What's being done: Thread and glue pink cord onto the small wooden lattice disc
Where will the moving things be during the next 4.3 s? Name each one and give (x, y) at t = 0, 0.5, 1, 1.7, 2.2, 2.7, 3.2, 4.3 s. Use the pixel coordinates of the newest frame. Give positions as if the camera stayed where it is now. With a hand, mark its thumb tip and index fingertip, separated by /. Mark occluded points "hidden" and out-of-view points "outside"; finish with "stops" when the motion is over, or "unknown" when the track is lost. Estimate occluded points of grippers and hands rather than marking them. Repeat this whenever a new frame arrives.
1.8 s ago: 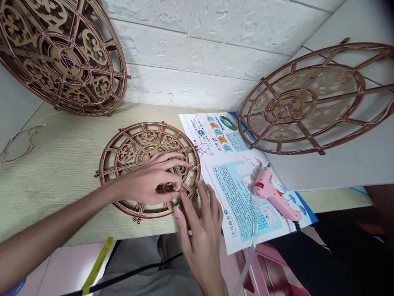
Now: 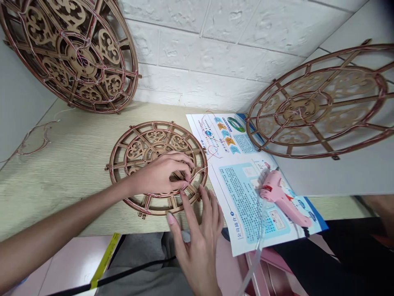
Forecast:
left hand: (187, 183)/(187, 183) (184, 184)/(186, 182) (186, 183)/(186, 182) (185, 182)/(188, 186) (185, 185)/(187, 185) (180, 187)/(186, 187) (181, 187)/(187, 185) (172, 192)/(178, 199)
right hand: (175, 214)/(181, 193) (175, 214)/(181, 195) (172, 214)/(183, 191) (172, 213)/(178, 190) (174, 213)/(179, 194) (173, 213)/(178, 195) (172, 215)/(179, 195) (170, 217)/(174, 199)

